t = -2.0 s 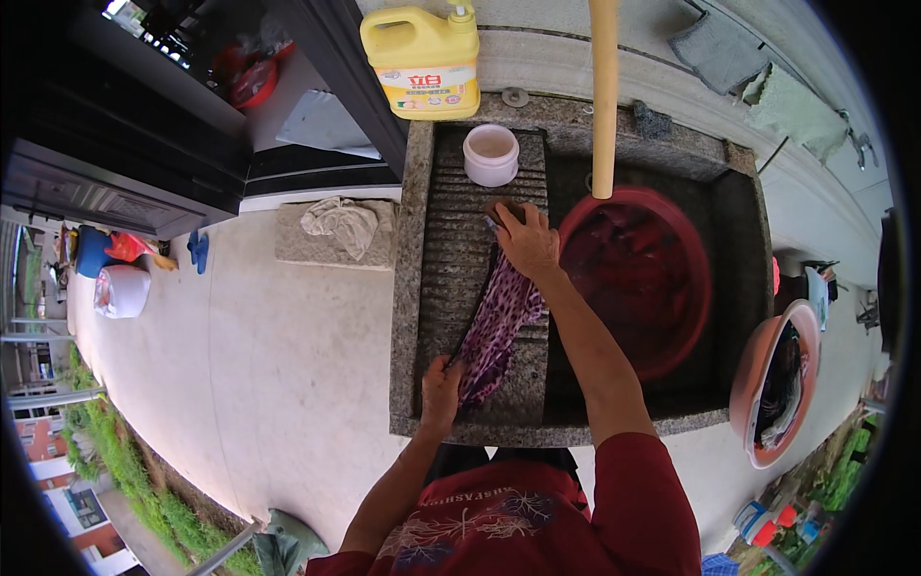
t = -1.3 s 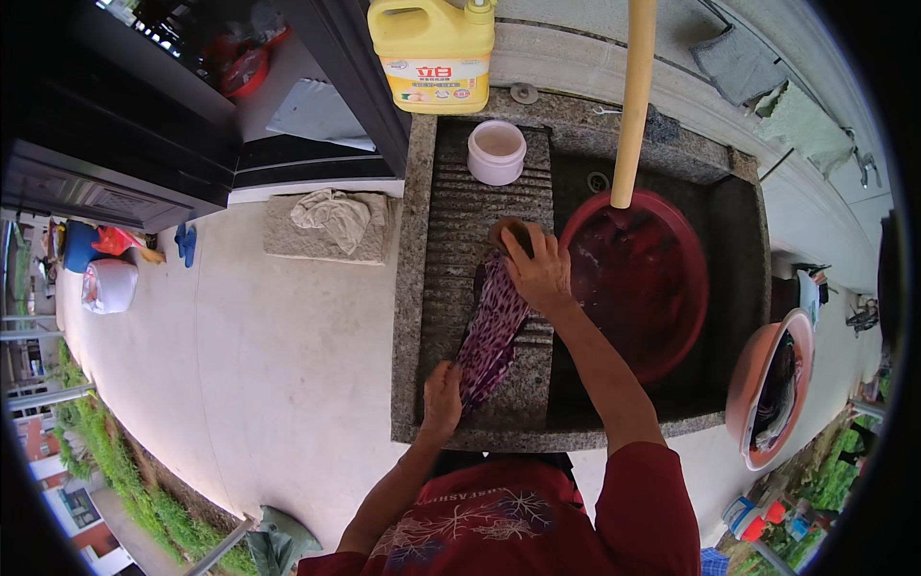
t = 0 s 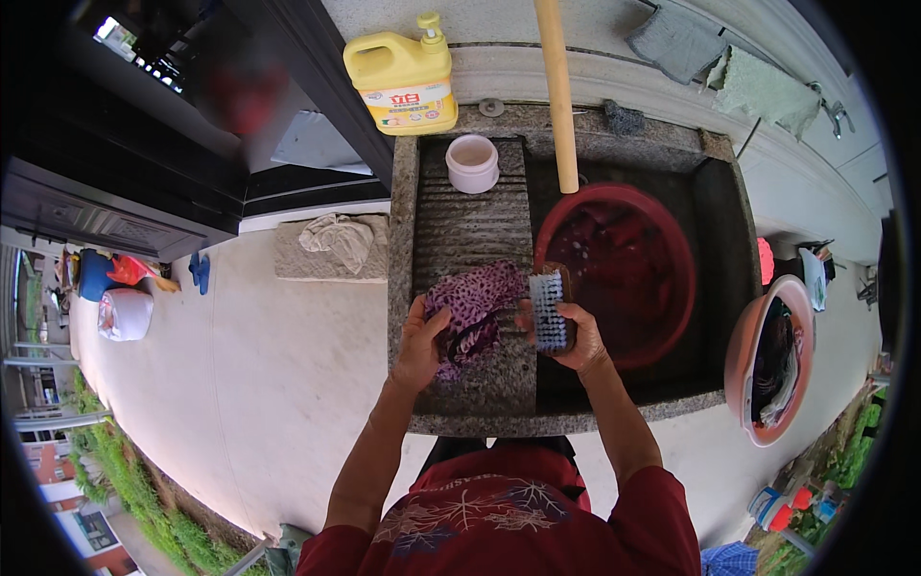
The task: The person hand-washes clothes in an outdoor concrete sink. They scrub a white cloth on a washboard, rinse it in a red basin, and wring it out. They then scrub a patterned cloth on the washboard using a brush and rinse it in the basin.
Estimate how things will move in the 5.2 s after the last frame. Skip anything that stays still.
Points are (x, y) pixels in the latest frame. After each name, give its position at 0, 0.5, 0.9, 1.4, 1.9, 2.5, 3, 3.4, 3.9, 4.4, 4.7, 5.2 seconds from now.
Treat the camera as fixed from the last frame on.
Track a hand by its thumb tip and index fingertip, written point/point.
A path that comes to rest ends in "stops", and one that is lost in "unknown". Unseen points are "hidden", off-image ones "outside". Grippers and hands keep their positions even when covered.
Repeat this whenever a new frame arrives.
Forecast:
purple leopard-print underwear: (475, 305) (460, 309) (469, 285) (476, 291) (484, 306) (482, 341) (478, 346) (489, 325) (490, 324) (509, 293) (479, 301) (474, 318)
wooden scrub brush: (550, 310) (533, 315) (580, 282) (561, 333) (566, 351) (570, 357) (522, 335) (568, 317) (585, 313) (649, 299) (567, 352) (524, 293)
left hand: (446, 309)/(449, 296) (405, 291)/(414, 292) (398, 260)/(403, 262) (417, 345)/(423, 330) (481, 366)/(477, 354) (450, 373)/(446, 366) (457, 278)/(455, 271) (455, 238)/(453, 239) (449, 249)/(438, 246) (443, 291)/(446, 269) (431, 365)/(435, 357) (446, 409)/(440, 401)
right hand: (559, 303)/(535, 293) (535, 317)/(525, 286) (592, 291)/(572, 261) (573, 341)/(552, 299) (567, 356)/(552, 327) (572, 368)/(560, 337) (527, 353)/(524, 315) (568, 323)/(559, 293) (592, 318)/(573, 289) (658, 328)/(637, 258) (577, 371)/(559, 318) (530, 310)/(534, 267)

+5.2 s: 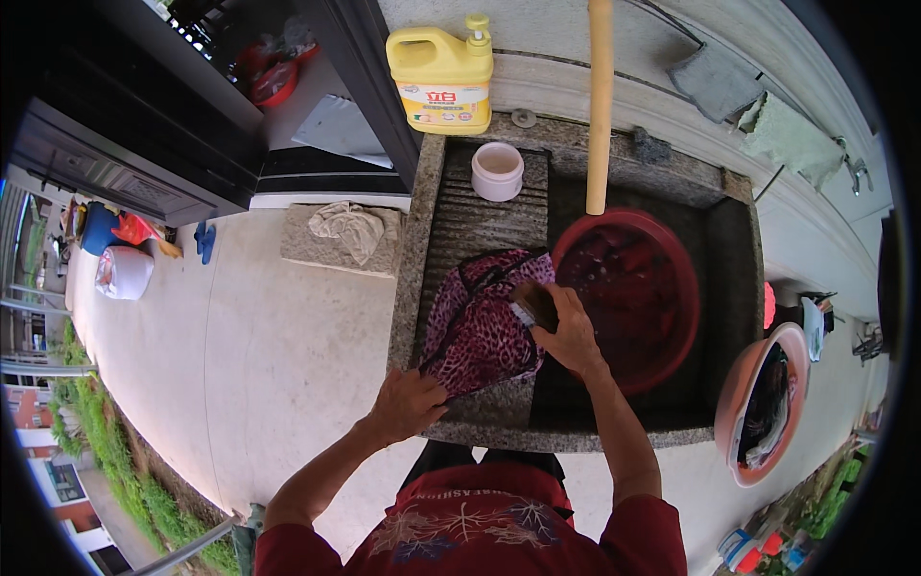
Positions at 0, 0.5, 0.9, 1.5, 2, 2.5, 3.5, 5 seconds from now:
purple leopard-print underwear: (481, 325) (487, 333) (486, 325) (492, 323) (543, 307) (523, 324) (493, 321) (488, 336)
wooden scrub brush: (534, 307) (495, 218) (510, 217) stops
left hand: (441, 412)/(436, 404) (443, 428)/(442, 418) (428, 430)/(424, 423) (422, 427)/(417, 420) (382, 372)/(366, 384) (381, 321)/(364, 302) (472, 333)/(464, 324) (462, 285)/(458, 269)
right hand: (538, 325)/(547, 283) (501, 249)/(499, 222) (546, 298)/(544, 289) (559, 342)/(553, 330) (672, 248)/(665, 241) (693, 271)/(686, 262) (513, 362)/(519, 350) (529, 291)/(530, 273)

